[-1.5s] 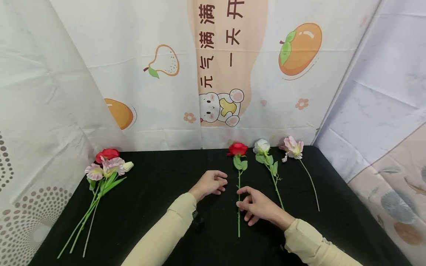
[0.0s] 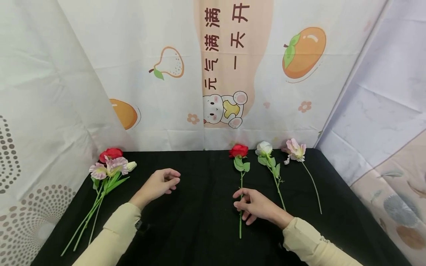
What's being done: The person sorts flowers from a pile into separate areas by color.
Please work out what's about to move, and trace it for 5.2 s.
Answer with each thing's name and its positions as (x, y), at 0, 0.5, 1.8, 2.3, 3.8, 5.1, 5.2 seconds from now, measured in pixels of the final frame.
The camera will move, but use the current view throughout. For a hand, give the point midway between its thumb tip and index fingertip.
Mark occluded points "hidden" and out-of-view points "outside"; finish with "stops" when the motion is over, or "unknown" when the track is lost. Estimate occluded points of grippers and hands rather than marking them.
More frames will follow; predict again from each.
pink flower with bare stem: (106, 180) (106, 180) (106, 180) (106, 180) (106, 182) (138, 166) (146, 164)
left hand: (181, 179) (152, 182) (103, 200) (99, 203) (105, 207) (143, 183) (150, 181)
right hand: (237, 202) (235, 202) (233, 204) (234, 205) (234, 211) stops

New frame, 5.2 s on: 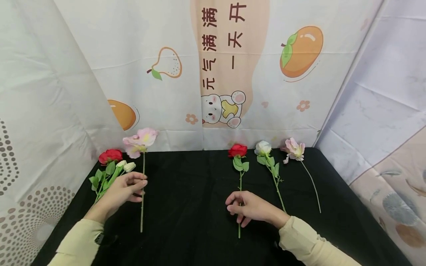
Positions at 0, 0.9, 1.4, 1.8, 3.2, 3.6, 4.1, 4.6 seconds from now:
pink flower with bare stem: (144, 165) (204, 150) (219, 151) (228, 152) (298, 152) (305, 154) (307, 165) (307, 167)
left hand: (149, 182) (212, 168) (226, 167) (231, 168) (160, 188) (137, 193) (118, 201) (109, 206)
right hand: (231, 209) (216, 205) (222, 200) (231, 197) (298, 188) (303, 189) (309, 193) (315, 194)

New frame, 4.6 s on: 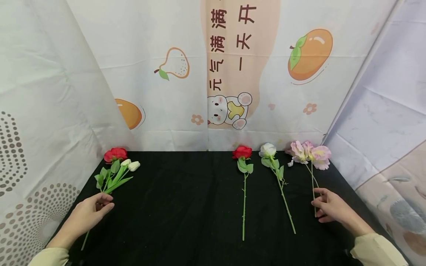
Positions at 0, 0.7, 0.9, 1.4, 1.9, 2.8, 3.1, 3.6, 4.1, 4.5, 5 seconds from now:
white tulip with green leaves: (111, 190) (111, 190) (111, 190) (111, 190) (112, 190) (112, 190) (111, 190) (112, 189) (116, 183) (128, 178) (147, 172)
left hand: (114, 205) (106, 202) (104, 202) (103, 204) (103, 208) (102, 207) (102, 207) (107, 201) (117, 191) (130, 185) (150, 180)
right hand: (320, 197) (320, 195) (319, 195) (317, 195) (315, 196) (316, 197) (313, 196) (307, 193) (299, 191) (284, 188) (253, 187)

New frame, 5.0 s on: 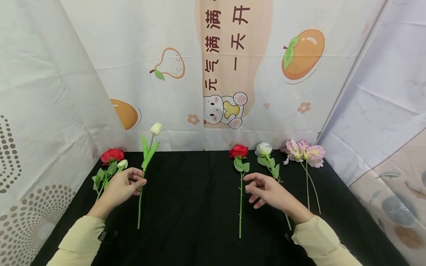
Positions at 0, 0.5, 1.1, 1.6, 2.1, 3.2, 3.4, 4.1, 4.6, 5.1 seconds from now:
white tulip with green leaves: (144, 171) (162, 168) (178, 166) (181, 169) (184, 172) (187, 181) (185, 182) (180, 183) stops
left hand: (146, 180) (166, 175) (181, 174) (185, 175) (187, 178) (190, 186) (188, 187) (183, 189) (181, 190) (150, 199)
right hand: (249, 185) (211, 193) (182, 203) (182, 204) (185, 207) (188, 216) (187, 216) (182, 216) stops

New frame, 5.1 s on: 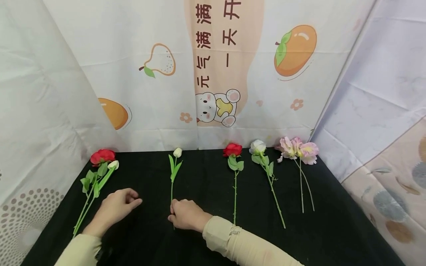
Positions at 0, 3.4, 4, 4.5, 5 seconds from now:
white tulip with green leaves: (97, 191) hidden (119, 178) (136, 164) (151, 162)
right hand: (174, 219) (174, 217) (160, 219) (154, 220) (162, 216)

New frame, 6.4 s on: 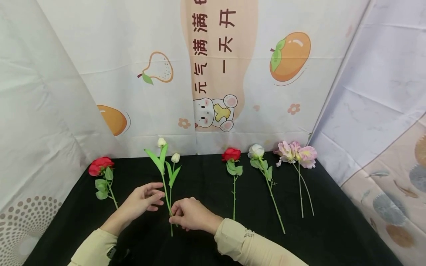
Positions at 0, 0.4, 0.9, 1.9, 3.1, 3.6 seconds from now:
white tulip with green leaves: (164, 180) (165, 185) (166, 188) stops
left hand: (165, 191) (166, 194) (170, 198) (171, 202) (160, 200) (138, 199)

